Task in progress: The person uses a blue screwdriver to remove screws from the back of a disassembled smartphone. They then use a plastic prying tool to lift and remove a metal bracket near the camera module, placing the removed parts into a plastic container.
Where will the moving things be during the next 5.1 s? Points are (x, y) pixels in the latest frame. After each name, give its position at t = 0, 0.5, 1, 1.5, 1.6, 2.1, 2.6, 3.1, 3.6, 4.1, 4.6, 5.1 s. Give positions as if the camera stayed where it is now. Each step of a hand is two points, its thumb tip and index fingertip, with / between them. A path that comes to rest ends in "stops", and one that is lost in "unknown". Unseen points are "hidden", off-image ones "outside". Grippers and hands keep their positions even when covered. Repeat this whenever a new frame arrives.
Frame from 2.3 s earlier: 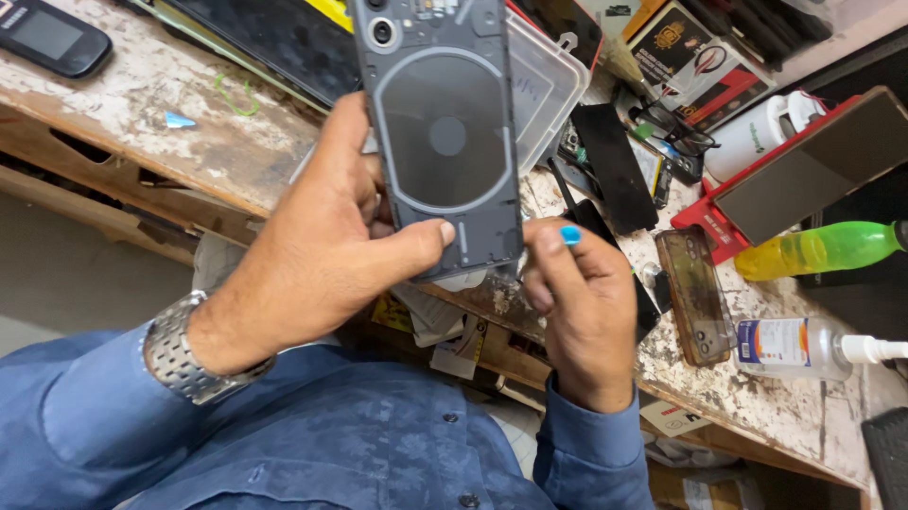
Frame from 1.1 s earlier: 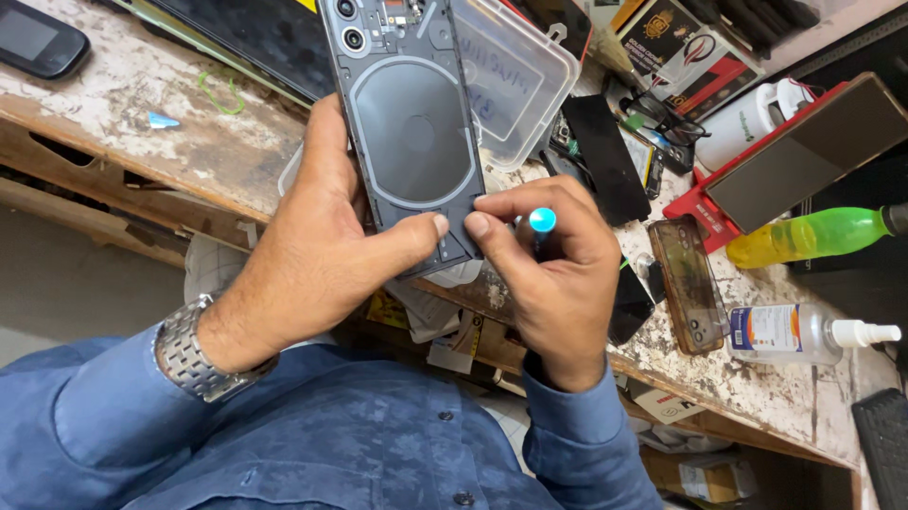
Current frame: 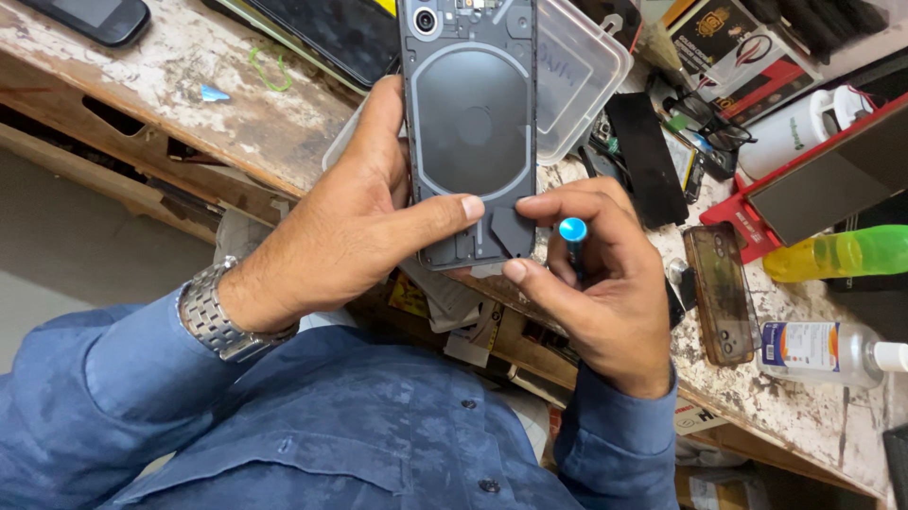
dark smartphone with exposed back: (472, 116) (467, 118) (470, 105) (471, 111) (470, 112) (470, 110) (480, 123) (475, 116) (476, 121) (484, 122) (476, 170) (484, 229)
blue-capped screwdriver: (573, 241) (619, 263) (583, 247) (588, 255) (591, 258) (593, 263) (585, 248) (615, 244) (636, 245) (625, 263) (628, 287) (633, 278)
flat grey plastic cover piece: (512, 231) (564, 226) (525, 223) (520, 221) (520, 222) (520, 223) (524, 228) (572, 235) (564, 233) (544, 232) (548, 237) (558, 237)
left hand: (475, 209)/(467, 87) (462, 214)/(453, 85) (492, 205)/(459, 85) (493, 214)/(463, 90) (492, 216)/(460, 92) (495, 205)/(460, 91) (500, 204)/(474, 92) (477, 231)/(459, 72) (466, 238)/(459, 73) (450, 226)/(462, 70) (476, 229)/(475, 119) (496, 232)/(501, 189)
right hand: (511, 270)/(526, 212) (557, 257)/(590, 210) (521, 257)/(542, 199) (526, 251)/(547, 210) (527, 248)/(547, 208) (531, 254)/(564, 197) (531, 250)/(552, 215) (573, 240)/(592, 207) (578, 237)/(608, 222) (566, 247)/(584, 224) (567, 261)/(593, 239) (569, 252)/(595, 236)

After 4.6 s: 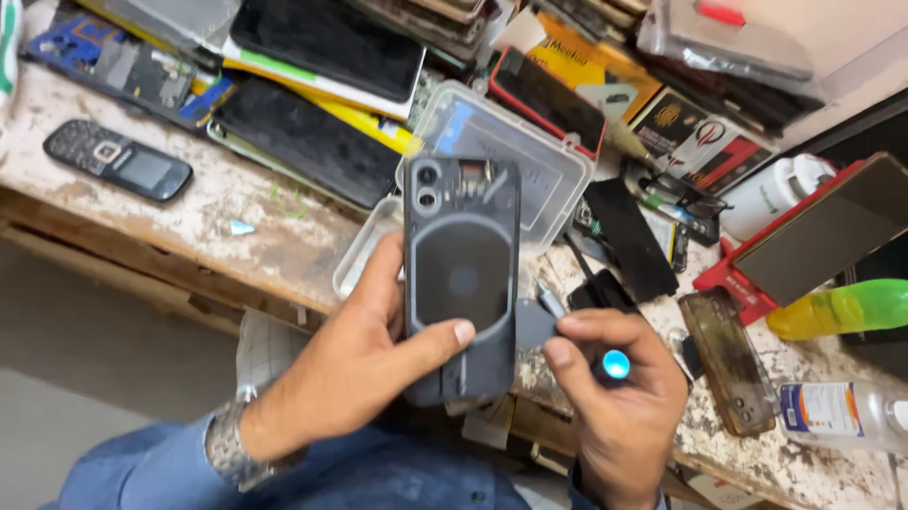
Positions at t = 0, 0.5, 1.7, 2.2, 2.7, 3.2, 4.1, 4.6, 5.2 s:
dark smartphone with exposed back: (461, 278) (473, 327) (452, 370) (450, 370) (449, 369) (450, 369) (451, 363) (449, 364) (434, 359)
blue-capped screwdriver: (611, 370) (615, 361) (619, 349) (597, 363) (603, 365) (555, 386) (553, 392) (564, 397) (552, 375)
flat grey plastic cover piece: (535, 324) (544, 320) (556, 320) (522, 311) (531, 318) (504, 306) (503, 309) (498, 327) hidden
left hand: (464, 331)/(458, 233) (482, 332)/(486, 288) (473, 330)/(482, 304) (474, 333)/(477, 290) (473, 332)/(473, 276) (476, 338)/(473, 236) (475, 328)/(469, 227) (470, 325)/(467, 235) (454, 325)/(448, 229)
right hand: (554, 346)/(575, 326) (555, 337)/(577, 322) (567, 332)/(591, 330) (540, 334)/(564, 314) (545, 329)/(559, 323) (515, 331)/(532, 308) (513, 339)/(532, 316) (520, 341)/(532, 335) (571, 371)/(516, 299)

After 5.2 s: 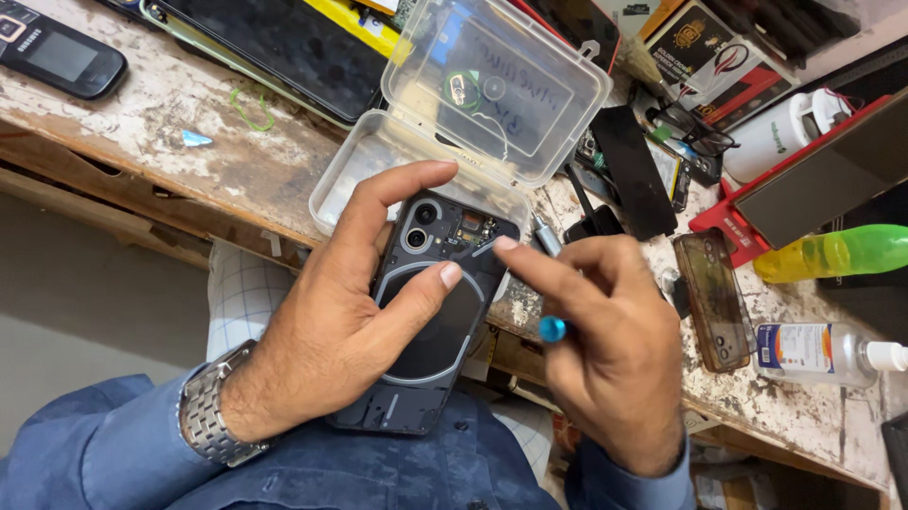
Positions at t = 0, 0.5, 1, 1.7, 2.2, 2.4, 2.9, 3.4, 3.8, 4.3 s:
dark smartphone with exposed back: (426, 313) (418, 325) (421, 326) (424, 328) (423, 331) (418, 326) (374, 283) (427, 295) (426, 296) (446, 259)
blue-capped screwdriver: (553, 329) (518, 327) (516, 336) (534, 331) (525, 324) (525, 322) (638, 267) (583, 252) hidden hidden
flat grey plastic cover piece: hidden hidden hidden hidden hidden hidden (587, 261) (556, 254) stops
left hand: (449, 275)/(443, 163) (445, 289)/(444, 177) (450, 299)/(447, 177) (453, 300)/(453, 187) (449, 304)/(453, 198) (443, 298)/(444, 188) (383, 232)/(353, 123) (438, 252)/(415, 148) (438, 257)/(419, 150) (451, 234)/(426, 132)
right hand: (572, 324)/(518, 246) (537, 327)/(477, 254) (539, 327)/(487, 256) (538, 325)/(486, 256) (530, 322)/(478, 260) (526, 318)/(482, 259) (607, 262)/(604, 252) (565, 248)/(566, 234) (699, 412)/(698, 387) (705, 467)/(705, 433)

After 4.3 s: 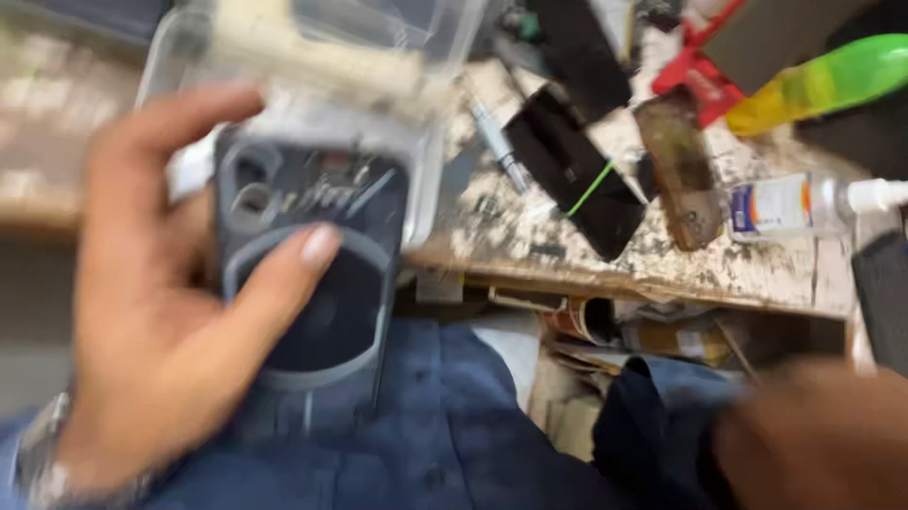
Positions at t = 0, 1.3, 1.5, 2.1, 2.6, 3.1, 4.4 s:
dark smartphone with exposed back: (305, 290) (309, 378) (311, 383) (324, 382) (321, 377) (315, 377) (307, 398)
blue-capped screwdriver: hidden (594, 275) (527, 277) (466, 264) (433, 248) (475, 256) (471, 246)
small black bracket: hidden (489, 246) (421, 270) (404, 291) (394, 286) (391, 258) (382, 267)
left hand: (305, 256)/(230, 126) (350, 315)/(346, 173) (361, 327)/(363, 189) (374, 337)/(368, 199) (365, 332)/(359, 199) (359, 319)/(357, 194) (338, 299)/(336, 238)
right hand: (646, 479)/(642, 440) (512, 248)/(511, 219) (450, 271)/(447, 240) (422, 286)/(406, 258) (418, 282)/(388, 260) (426, 279)/(409, 219) (410, 278)/(388, 248)

